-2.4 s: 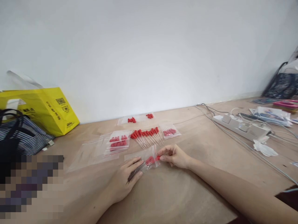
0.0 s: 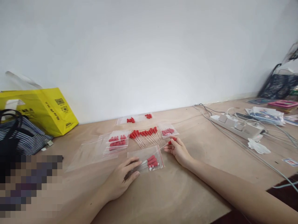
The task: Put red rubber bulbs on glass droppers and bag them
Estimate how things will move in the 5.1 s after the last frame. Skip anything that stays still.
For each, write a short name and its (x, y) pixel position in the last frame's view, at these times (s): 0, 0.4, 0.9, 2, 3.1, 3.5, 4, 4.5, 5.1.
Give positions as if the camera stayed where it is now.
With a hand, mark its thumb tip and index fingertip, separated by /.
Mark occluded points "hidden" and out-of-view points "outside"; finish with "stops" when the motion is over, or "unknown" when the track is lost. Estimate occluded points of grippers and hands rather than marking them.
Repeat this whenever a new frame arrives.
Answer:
glass dropper with red bulb: (167, 144) (157, 149) (148, 156) hidden hidden hidden hidden hidden hidden
glass dropper with red bulb: hidden hidden hidden hidden (154, 148) (145, 155) hidden hidden hidden
left hand: (137, 171)/(143, 163) (136, 171)/(143, 162) (137, 172)/(141, 159) (135, 174)/(139, 162) (136, 173)/(139, 154) (136, 173)/(140, 155) (131, 166)/(135, 157) (137, 174)/(142, 162) (138, 171)/(142, 168)
right hand: (170, 139)/(170, 138) (158, 146)/(163, 147) (153, 155)/(153, 158) unknown

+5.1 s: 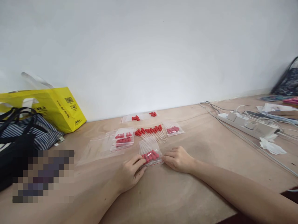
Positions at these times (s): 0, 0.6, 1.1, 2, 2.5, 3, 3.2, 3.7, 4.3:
clear zip bag of droppers: (150, 152) (151, 151) (150, 149) (149, 149) (148, 148) (149, 151) (152, 153) (173, 126) (172, 126)
left hand: (144, 167)/(148, 164) (142, 165)/(147, 163) (139, 162)/(143, 161) (143, 161)/(147, 160) (149, 160)/(151, 159) (141, 164)/(145, 163) (139, 162)/(139, 155) (130, 148)/(130, 149) (125, 137)/(126, 132)
right hand: (165, 159)/(163, 163) (164, 155)/(163, 157) (165, 155)/(163, 155) (159, 157)/(159, 156) (156, 159)/(155, 159) (160, 156)/(157, 158) (166, 153)/(161, 155) (182, 125)/(181, 126) (179, 139)/(171, 137)

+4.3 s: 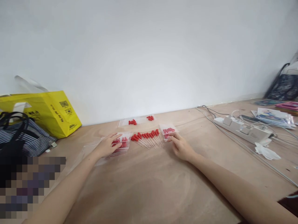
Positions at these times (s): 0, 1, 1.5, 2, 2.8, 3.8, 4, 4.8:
clear zip bag of droppers: (169, 131) (182, 129) (182, 132) (185, 133) stops
clear zip bag: hidden hidden hidden hidden (91, 155) (133, 175) stops
glass dropper with red bulb: hidden hidden hidden hidden hidden hidden (143, 140) (155, 133)
left hand: (121, 143)/(122, 137) (119, 149)/(121, 145) (108, 146)/(106, 145) (112, 142)/(109, 147) (108, 146)/(103, 149) (135, 161)/(137, 157) (139, 182)/(141, 161) (142, 186)/(143, 164)
right hand: (175, 145)/(167, 142) (184, 128)/(183, 127) (187, 129)/(187, 127) (163, 146)/(160, 146) (163, 146)/(161, 147) (156, 141)/(155, 142) (142, 143)/(144, 142) (153, 142)/(152, 140)

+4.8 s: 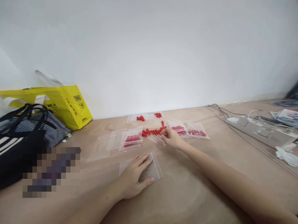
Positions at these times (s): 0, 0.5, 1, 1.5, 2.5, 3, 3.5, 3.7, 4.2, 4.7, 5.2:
clear zip bag: (141, 168) (145, 167) (145, 167) (145, 166) (149, 165) (148, 167) (150, 164) (150, 164) (146, 165) (146, 163) (154, 162)
glass dropper with red bulb: (164, 129) (179, 146) (175, 147) (174, 149) (165, 162) (165, 164) (159, 166) (155, 167) (157, 163) stops
glass dropper with red bulb: hidden hidden hidden hidden hidden hidden hidden hidden (151, 135) (161, 133) (181, 143)
left hand: (153, 179)/(153, 159) (157, 177)/(156, 156) (157, 178)/(157, 156) (157, 178)/(157, 156) (163, 174)/(163, 154) (142, 177)/(151, 167) (148, 176)/(154, 163) (149, 175)/(154, 162) (145, 174)/(150, 163) (138, 175)/(145, 161) (149, 172)/(153, 158)
right hand: (162, 137)/(161, 136) (174, 139)/(178, 142) (171, 142)/(174, 144) (171, 142)/(172, 147) (168, 163)/(167, 162) (170, 162)/(168, 159) (163, 163)/(164, 162) (164, 161)/(160, 163) (147, 139)/(150, 136) (160, 133)/(158, 126) (180, 138)/(183, 132)

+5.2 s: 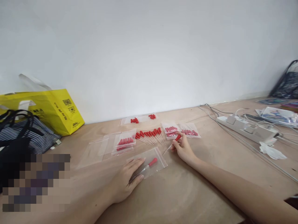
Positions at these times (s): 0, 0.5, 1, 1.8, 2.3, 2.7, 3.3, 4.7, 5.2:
clear zip bag: (147, 164) (147, 163) (146, 163) (143, 167) (143, 168) (149, 162) stops
glass dropper with red bulb: (173, 144) (166, 151) (152, 165) (145, 170) (145, 170) (145, 170) (145, 170) hidden hidden
glass dropper with red bulb: hidden hidden hidden (142, 139) (151, 137) (178, 139) (172, 146) (150, 162) hidden
left hand: (142, 175)/(146, 160) (141, 175)/(146, 159) (142, 175)/(147, 159) (136, 180)/(142, 164) (135, 181)/(141, 165) (145, 173)/(149, 160) (144, 173)/(149, 160) (143, 174)/(146, 160) (143, 175)/(146, 161)
right hand: (173, 139)/(176, 133) (169, 145)/(168, 143) (159, 162)/(158, 157) (141, 142)/(141, 142) (155, 144)/(151, 137) (174, 143)/(180, 132) (172, 140)/(176, 140) (167, 159)/(165, 161) (142, 141)/(144, 140)

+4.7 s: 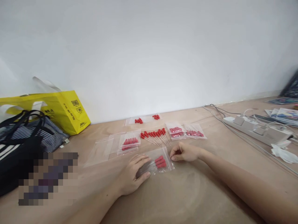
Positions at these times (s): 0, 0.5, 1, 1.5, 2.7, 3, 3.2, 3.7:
glass dropper with red bulb: hidden (149, 138) (155, 137) (179, 140) (180, 142) (183, 145) (183, 145) (169, 149)
right hand: (172, 160)/(170, 162) (147, 141)/(149, 140) (155, 141)/(154, 139) (177, 148)/(178, 133) (182, 140)/(185, 140) (187, 140)/(188, 141) (185, 141)/(188, 142) (169, 148)/(172, 148)

